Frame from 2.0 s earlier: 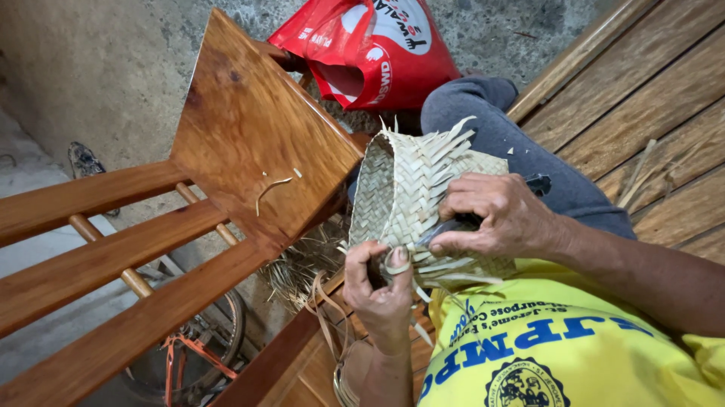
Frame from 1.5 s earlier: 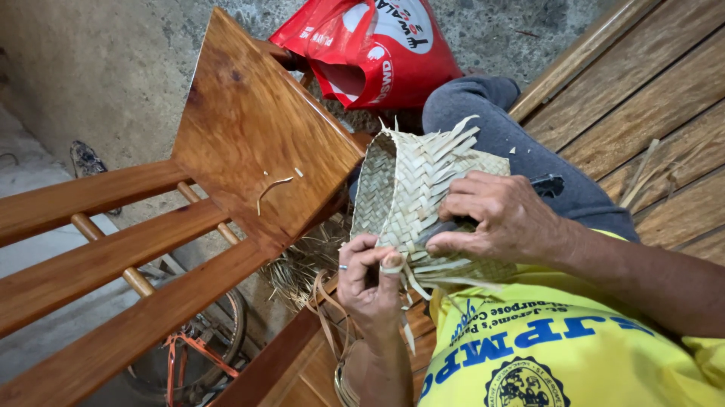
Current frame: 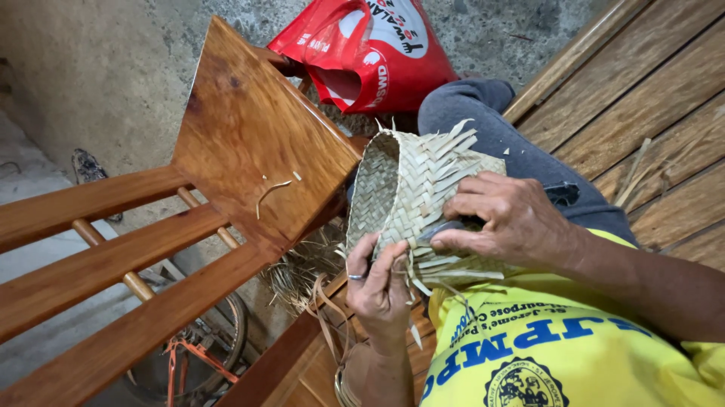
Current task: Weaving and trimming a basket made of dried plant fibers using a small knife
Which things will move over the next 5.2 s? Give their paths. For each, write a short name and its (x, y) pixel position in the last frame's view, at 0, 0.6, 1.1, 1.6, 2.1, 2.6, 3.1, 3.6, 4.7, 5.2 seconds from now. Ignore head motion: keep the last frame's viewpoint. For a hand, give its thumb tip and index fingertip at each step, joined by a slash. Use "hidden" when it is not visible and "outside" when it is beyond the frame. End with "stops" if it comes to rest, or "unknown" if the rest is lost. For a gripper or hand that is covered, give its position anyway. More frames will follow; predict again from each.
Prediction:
woven fiber basket: (424, 203) (424, 204) (422, 202) (411, 206) (397, 213) (390, 217) (382, 223) (392, 221) (403, 216) (404, 217)
small black-handled knife: (455, 226) (458, 226) (472, 257) (452, 246) (463, 238) (453, 258) (448, 263) (502, 219) (495, 212) (492, 209)
left hand: (406, 256)/(402, 244) (408, 256)/(396, 253) (412, 253)/(401, 250) (414, 257)/(408, 247) (403, 259)/(398, 234) (416, 266)/(403, 244) (410, 276)/(397, 249) (415, 269)/(389, 231) (417, 264)/(409, 232) (417, 256)/(408, 260)
right hand: (441, 245)/(453, 221) (443, 246)/(454, 220) (447, 249)/(460, 242) (448, 252)/(443, 235) (435, 244)/(443, 238) (423, 264)/(440, 238) (421, 253)/(433, 249) (474, 218)/(487, 219) (474, 223)/(476, 227) (468, 219)/(473, 227)

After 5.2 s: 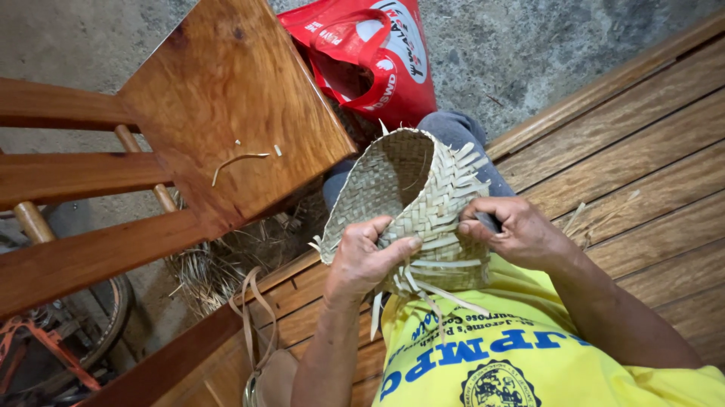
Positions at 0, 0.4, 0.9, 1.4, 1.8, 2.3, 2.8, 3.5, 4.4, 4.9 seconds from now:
woven fiber basket: (410, 208) (405, 206) (401, 208) (401, 207) (401, 208) (404, 208) (408, 208) (411, 195) stops
small black-handled knife: (488, 222) (481, 219) (476, 213) (474, 211) (473, 212) (471, 212) (516, 186) (423, 230) (432, 224) (443, 224)
left hand: (421, 244)/(411, 247) (412, 232)/(404, 239) (394, 259)/(387, 206) (393, 257)/(391, 224) (399, 252)/(401, 243) (389, 255)/(394, 264) (418, 251)/(408, 247) (434, 247)/(419, 218) (405, 236)/(398, 222) (424, 246)/(415, 236)
right hand: (464, 226)/(466, 235) (458, 223)/(462, 232) (452, 222)/(457, 228) (450, 221)/(457, 227) (450, 221)/(456, 226) (449, 221)/(454, 226) (494, 201)/(482, 184) (433, 239)/(416, 225) (439, 238)/(423, 217) (448, 238)/(435, 219)

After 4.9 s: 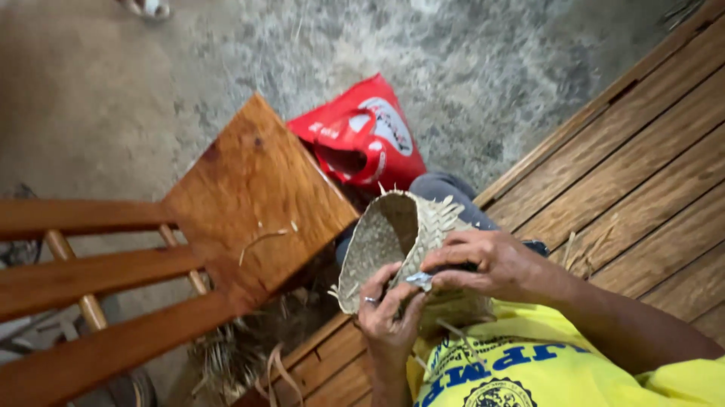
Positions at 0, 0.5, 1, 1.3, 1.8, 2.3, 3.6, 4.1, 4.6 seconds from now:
small black-handled knife: (436, 272) (442, 277) (450, 303) (498, 235) (423, 289) (414, 284) (452, 272) (441, 274) (442, 270)
left hand: (424, 297)/(415, 287) (429, 299)/(420, 288) (414, 288)/(411, 280) (409, 293)/(406, 283) (396, 282)/(403, 293) (413, 296)/(397, 269) (394, 277)/(391, 278) (386, 285)/(384, 287) (383, 287)/(381, 287)
right hand: (442, 284)/(429, 269) (447, 291)/(437, 274) (457, 311)/(444, 303) (479, 288)/(461, 241) (415, 287)/(409, 276) (411, 290)/(417, 274) (429, 278)/(435, 267) (422, 276)/(430, 268) (418, 278)/(430, 271)

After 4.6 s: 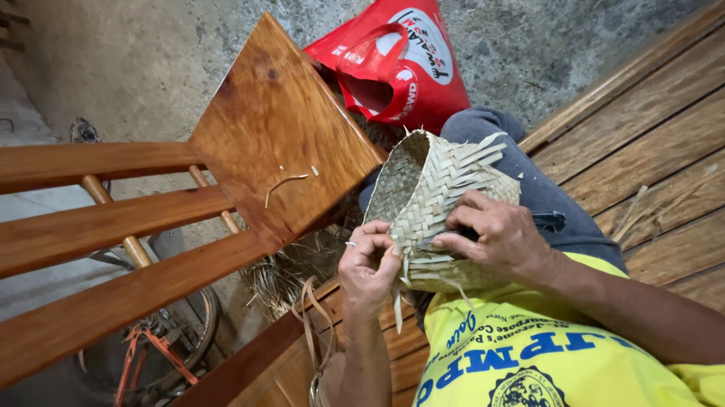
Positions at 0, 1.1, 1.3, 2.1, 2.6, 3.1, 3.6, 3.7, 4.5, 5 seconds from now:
left hand: (398, 249)/(396, 249) (403, 256)/(398, 259) (407, 257)/(401, 260) (406, 262)/(400, 265) (401, 265)/(396, 268) (407, 267)/(401, 269) (410, 261)/(401, 266) (414, 258)/(403, 262) (413, 269)/(405, 258) (411, 277)/(401, 261)

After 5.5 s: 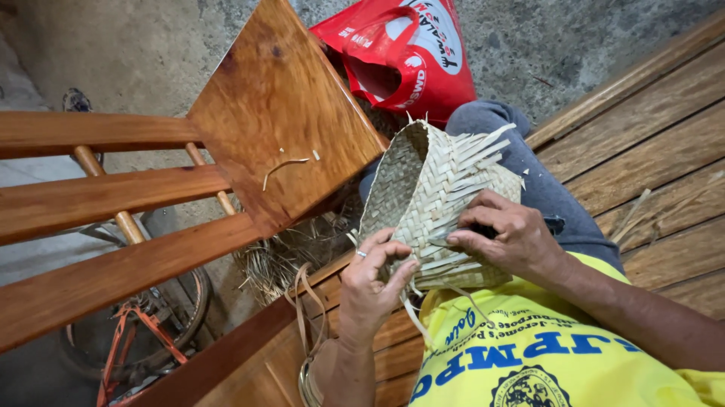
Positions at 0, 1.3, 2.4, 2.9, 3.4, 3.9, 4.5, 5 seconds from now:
small black-handled knife: (479, 231) (483, 222) (469, 247) (469, 238) (472, 237) (472, 230) (469, 223) (481, 223)
left hand: (417, 267)/(408, 250) (429, 240)/(408, 211) (436, 229)/(415, 181) (424, 221)/(412, 187) (416, 223)/(405, 188) (408, 225)/(399, 189) (414, 239)/(394, 189) (413, 237)/(405, 197)
right hand: (454, 242)/(461, 229) (457, 229)/(465, 226) (450, 253)/(451, 237) (442, 244)/(447, 235) (448, 242)/(457, 232) (456, 238)/(463, 234) (456, 233)/(459, 231) (458, 224)/(456, 217)

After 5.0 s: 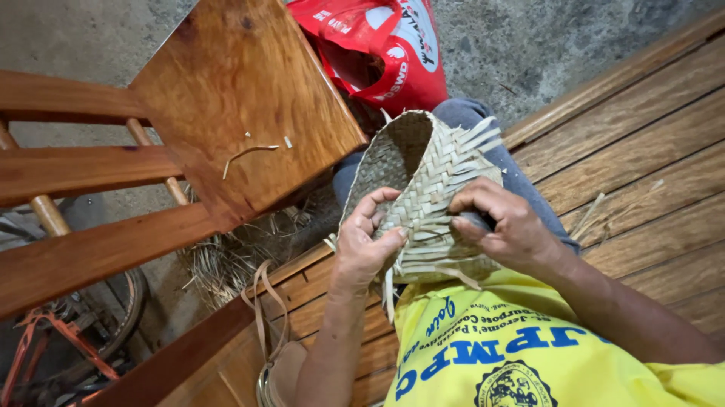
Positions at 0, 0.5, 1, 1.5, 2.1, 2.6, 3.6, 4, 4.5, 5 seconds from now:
woven fiber basket: (421, 194) (429, 198) (434, 199) (438, 198) (432, 198) (435, 200) (423, 205) (403, 208) (395, 216) (406, 216)
small black-handled knife: (477, 219) (478, 224) (458, 255) (503, 209) (475, 229) (462, 272) (570, 191) (529, 193) (469, 241) (481, 202)
left hand: (408, 232)/(400, 190) (421, 239)/(415, 225) (432, 238)/(422, 215) (421, 232)/(423, 228) (412, 231)/(412, 229) (419, 227)/(419, 229) (372, 217)/(388, 193) (375, 262)/(362, 214) (400, 262)/(368, 223) (383, 251)/(366, 225)
right hand: (453, 220)/(451, 213) (469, 230)/(465, 219) (438, 263)/(442, 258) (476, 210)/(484, 200) (470, 238)/(469, 214) (447, 275)/(450, 255) (568, 170)/(551, 181) (541, 197)/(527, 199) (441, 252)/(407, 227) (481, 207)/(467, 191)

